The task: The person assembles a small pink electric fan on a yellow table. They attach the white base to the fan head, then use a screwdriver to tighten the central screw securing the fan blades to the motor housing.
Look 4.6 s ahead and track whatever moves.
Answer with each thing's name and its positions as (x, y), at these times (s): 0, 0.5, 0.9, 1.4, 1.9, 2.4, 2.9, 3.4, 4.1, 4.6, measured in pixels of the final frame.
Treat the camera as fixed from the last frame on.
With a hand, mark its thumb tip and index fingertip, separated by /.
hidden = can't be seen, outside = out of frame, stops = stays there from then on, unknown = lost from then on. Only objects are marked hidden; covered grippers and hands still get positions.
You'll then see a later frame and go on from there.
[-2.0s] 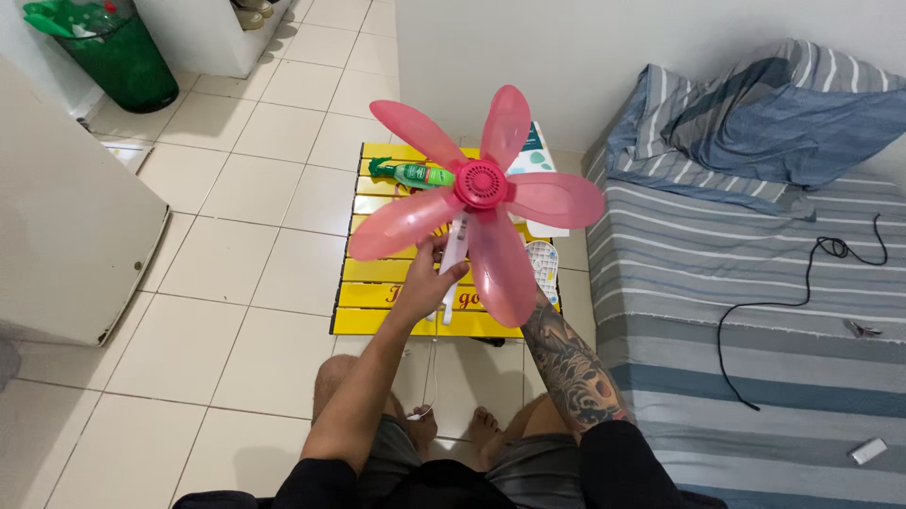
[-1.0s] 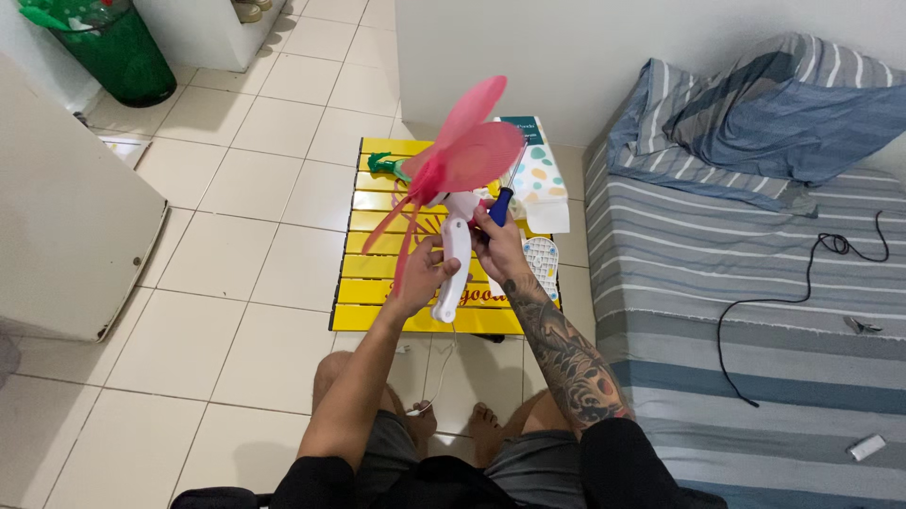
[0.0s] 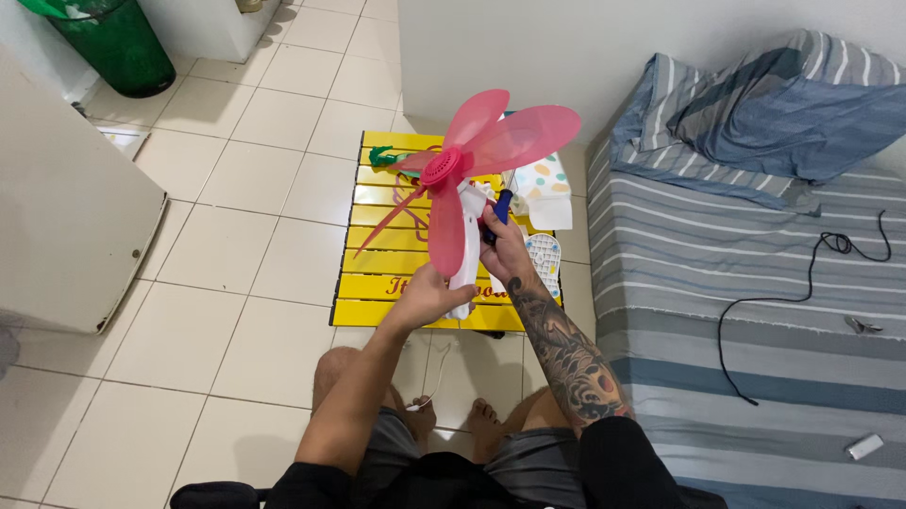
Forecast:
small pink fan with white arm: (452, 180) (452, 176) (448, 182) (429, 202) (427, 212) (418, 215) (395, 223) (403, 226) (409, 228) (413, 199)
blue-handled screwdriver: (505, 194) (502, 192) (502, 198) (511, 198) (490, 192) (469, 198) (471, 210) (459, 219) (454, 227) (477, 200)
left hand: (475, 290)/(471, 276) (480, 290)/(466, 262) (475, 286)/(468, 260) (463, 267)/(469, 273) (437, 262)/(452, 261) (425, 250)/(450, 244) (407, 230)/(424, 222) (407, 231)/(434, 227) (406, 230)/(429, 226) (417, 247)/(445, 237)
right hand: (489, 208)/(478, 200) (490, 209)/(476, 201) (487, 211)/(470, 206) (480, 208)/(467, 209) (472, 211)/(468, 201) (456, 215)/(444, 200) (450, 236)/(454, 238) (434, 262)/(442, 252) (439, 261)/(446, 261) (454, 225)/(451, 230)

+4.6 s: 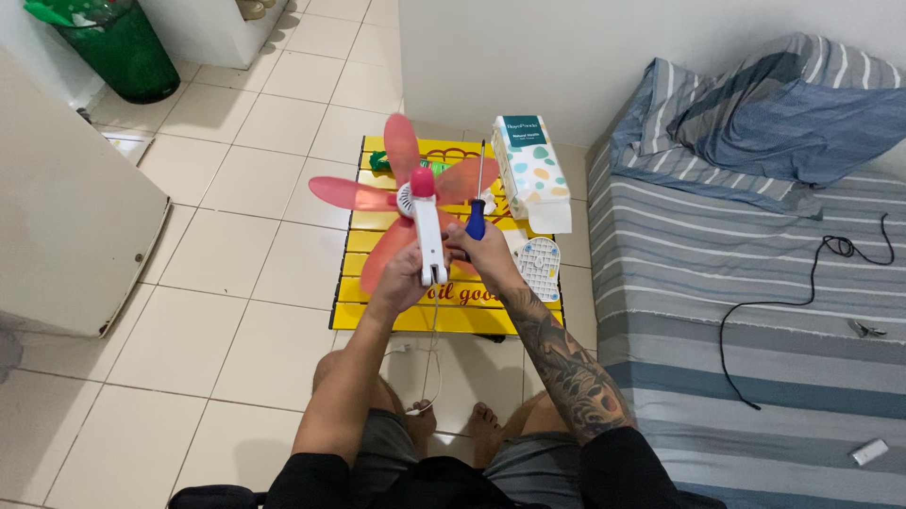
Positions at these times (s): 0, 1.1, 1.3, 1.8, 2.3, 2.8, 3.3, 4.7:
small pink fan with white arm: (413, 201) (417, 214) (422, 218) (420, 223) (412, 220) (419, 224) stops
blue-handled screwdriver: (477, 202) (450, 243) (446, 244) (462, 251) (466, 261) (467, 253) stops
left hand: (417, 249)/(445, 239) (434, 233)/(419, 222) (431, 244)/(421, 233) (411, 243)/(414, 235) (389, 231)/(405, 231) (394, 233)/(410, 235) (399, 232)/(414, 237) (403, 232)/(415, 233)
right hand: (454, 227)/(451, 232) (427, 276)/(436, 254) (435, 275)/(446, 261) (470, 271)/(484, 254) (485, 267)/(494, 249) (483, 261)/(494, 243) stops

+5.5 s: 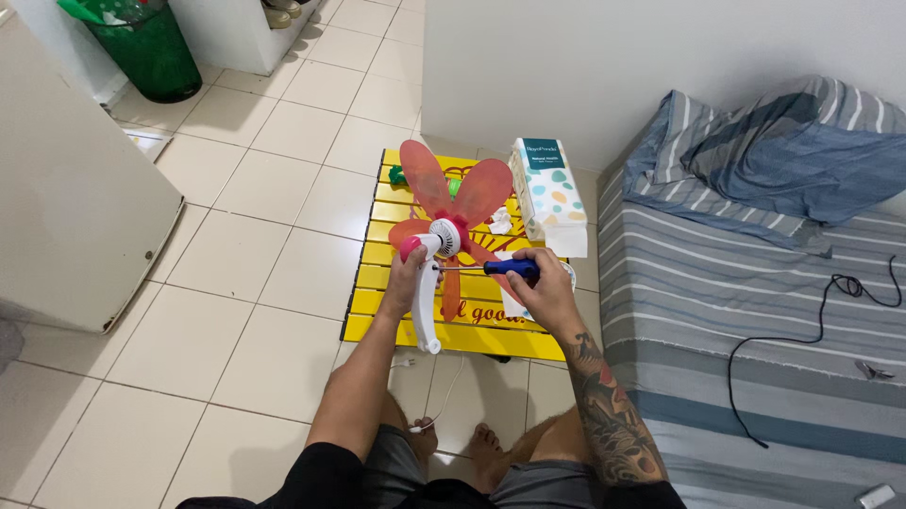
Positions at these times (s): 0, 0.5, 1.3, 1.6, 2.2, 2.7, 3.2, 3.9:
right hand: (508, 274)/(520, 255) (506, 277)/(518, 258) (504, 285)/(511, 265) (503, 282)/(511, 263) (505, 283)/(513, 265) (504, 287)/(507, 270) (504, 273)/(515, 265) (508, 274)/(517, 267)

